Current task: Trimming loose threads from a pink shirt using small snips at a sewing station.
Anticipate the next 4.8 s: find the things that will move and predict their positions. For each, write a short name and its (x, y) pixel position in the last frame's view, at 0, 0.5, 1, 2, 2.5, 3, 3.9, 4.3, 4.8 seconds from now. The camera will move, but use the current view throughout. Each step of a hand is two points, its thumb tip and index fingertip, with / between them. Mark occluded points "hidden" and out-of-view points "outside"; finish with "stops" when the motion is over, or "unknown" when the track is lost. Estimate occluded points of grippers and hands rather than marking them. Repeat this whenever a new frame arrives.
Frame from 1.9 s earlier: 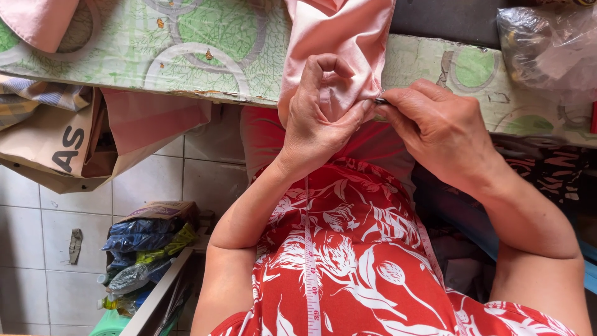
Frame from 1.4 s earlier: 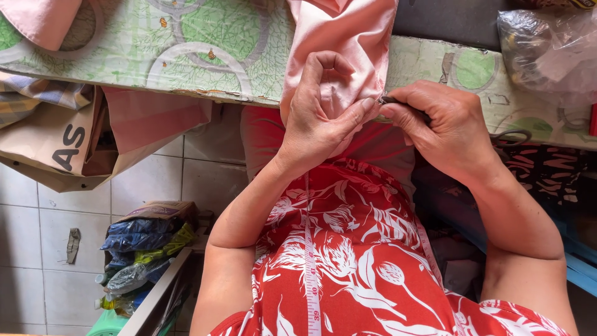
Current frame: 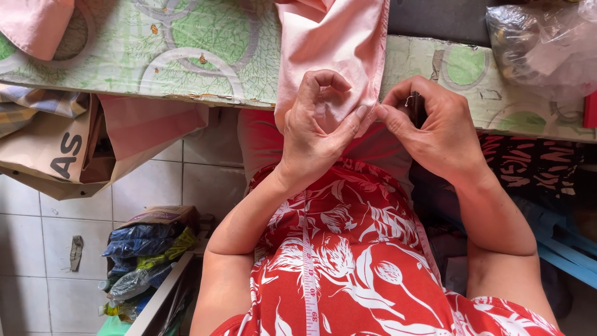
pink shirt: (331, 49) (330, 54) (331, 54) (332, 47) (337, 38) (336, 34) (336, 39) (341, 38) (341, 38)
dark-handled scissors: (416, 110) (407, 112) (403, 113) (417, 105) (424, 106) (426, 110) (414, 139) (433, 120) (431, 119)
left hand: (367, 108)/(344, 90) (367, 116)/(347, 97) (364, 117)/(347, 103) (368, 94)/(337, 98) (379, 96)/(358, 80) (371, 94)/(354, 77) (372, 98)/(344, 79) (379, 97)/(357, 84) (382, 96)/(361, 87)
right hand: (378, 108)/(388, 113) (375, 116)/(382, 121) (376, 117)/(377, 118) (382, 86)/(388, 93) (386, 88)/(393, 95) (448, 48)/(417, 64) (412, 120)/(394, 123) (408, 115)/(410, 101) (410, 111)/(417, 98)

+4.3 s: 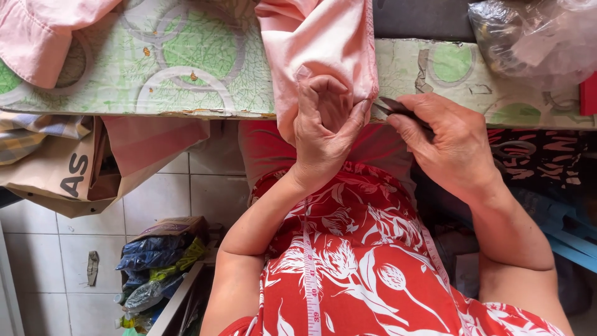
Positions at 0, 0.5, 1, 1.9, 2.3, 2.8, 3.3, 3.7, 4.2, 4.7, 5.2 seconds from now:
dark-handled scissors: (420, 121) (418, 120) (404, 119) (408, 119) (410, 123) (405, 123) (399, 125) (399, 124) (401, 124) (416, 114) (416, 109)
right hand: (394, 118)/(396, 104) (396, 113)/(402, 101) (388, 112)/(394, 98) (387, 111)/(389, 103) (389, 111)/(393, 106) (385, 109)/(388, 103) (381, 110)/(380, 108) (380, 110)/(380, 108) (376, 111)/(377, 116) (386, 102)/(387, 100) (387, 94)/(386, 94)

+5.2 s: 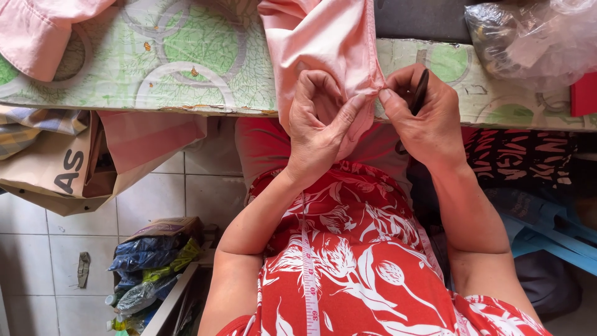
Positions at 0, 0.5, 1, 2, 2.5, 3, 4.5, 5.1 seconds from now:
dark-handled scissors: (415, 106) (413, 108) (412, 112) (410, 100) (412, 100) (414, 94) (416, 95) (405, 98)
left hand: (365, 94)/(339, 94) (365, 103)/(343, 93) (360, 101)/(336, 96) (353, 96)/(326, 91) (353, 97)/(322, 89) (358, 96)/(326, 89) (346, 105)/(321, 82) (346, 109)/(320, 83)
right hand: (386, 91)/(386, 91) (375, 99)/(381, 100) (380, 101)/(380, 101) (368, 95)/(384, 84) (369, 92)/(380, 85) (372, 89)/(383, 72) (364, 96)/(375, 80) (358, 95)/(360, 80)

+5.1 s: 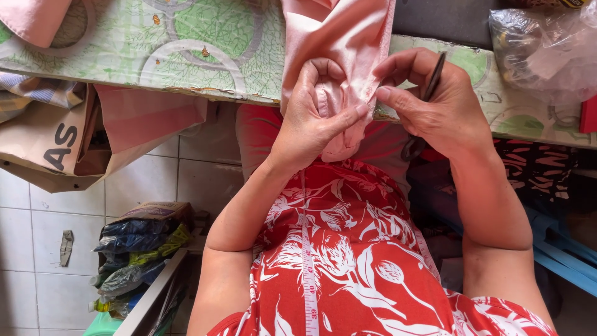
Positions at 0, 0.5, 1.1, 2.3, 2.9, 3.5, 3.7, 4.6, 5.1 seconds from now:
pink shirt: (336, 45) (335, 49) (336, 50) (334, 50) (349, 49) (349, 50) (348, 49) (345, 51) (346, 55)
dark-handled scissors: (426, 99) (437, 122) (457, 124) (421, 122) (435, 116) (439, 119) (433, 121) stops
left hand: (365, 106)/(340, 76) (364, 105)/(341, 79) (369, 105)/(347, 81) (376, 112)/(350, 91) (385, 105)/(367, 80) (389, 109)/(361, 82) (389, 110)/(362, 85) (389, 118)/(363, 91) (386, 118)/(363, 89)
right hand: (377, 91)/(381, 76) (385, 116)/(389, 117) (414, 104)/(417, 103) (379, 109)/(385, 115) (399, 107)/(398, 107) (399, 104)/(401, 106) (392, 111)/(396, 109) (389, 118)/(392, 118) (391, 120)/(394, 121)

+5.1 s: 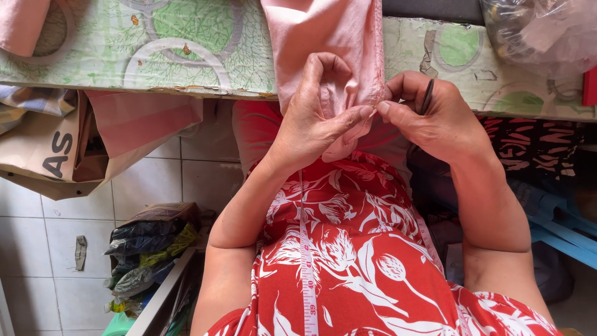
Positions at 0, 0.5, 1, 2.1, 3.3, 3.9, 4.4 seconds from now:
pink shirt: (326, 42) (326, 43) (318, 43) (293, 34) (292, 24) (321, 42) (321, 41)
dark-handled scissors: (424, 108) (410, 112) (428, 105) (405, 31) (399, 33) (452, 83) (457, 88)
left hand: (370, 104)/(345, 76) (364, 106)/(345, 84) (349, 101)/(330, 77) (319, 103)/(305, 95) (305, 92)/(308, 69) (352, 127)/(347, 91) (349, 102)/(361, 90)
right hand: (380, 106)/(383, 108) (383, 112)/(378, 111) (379, 97)/(380, 99) (360, 59)/(331, 43) (339, 67)/(325, 61) (414, 100)/(363, 83) (417, 100)/(370, 88)

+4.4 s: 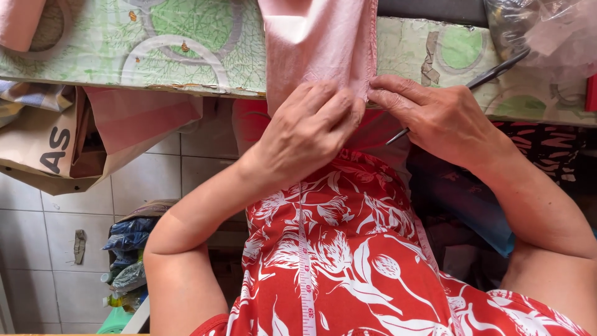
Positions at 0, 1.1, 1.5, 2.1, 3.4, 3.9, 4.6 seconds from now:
dark-handled scissors: (457, 95) (459, 96) (455, 95) (443, 95) (439, 103) (440, 101) (435, 103)
left hand: (348, 107)/(360, 96) (350, 103)/(365, 91) (353, 102)/(361, 94) (355, 91)/(361, 94) (355, 105)/(358, 105) stops
right hand: (416, 106)/(369, 93) (409, 99)/(367, 94) (414, 102)/(369, 91) (384, 97)/(368, 97) (379, 121)/(363, 103) stops

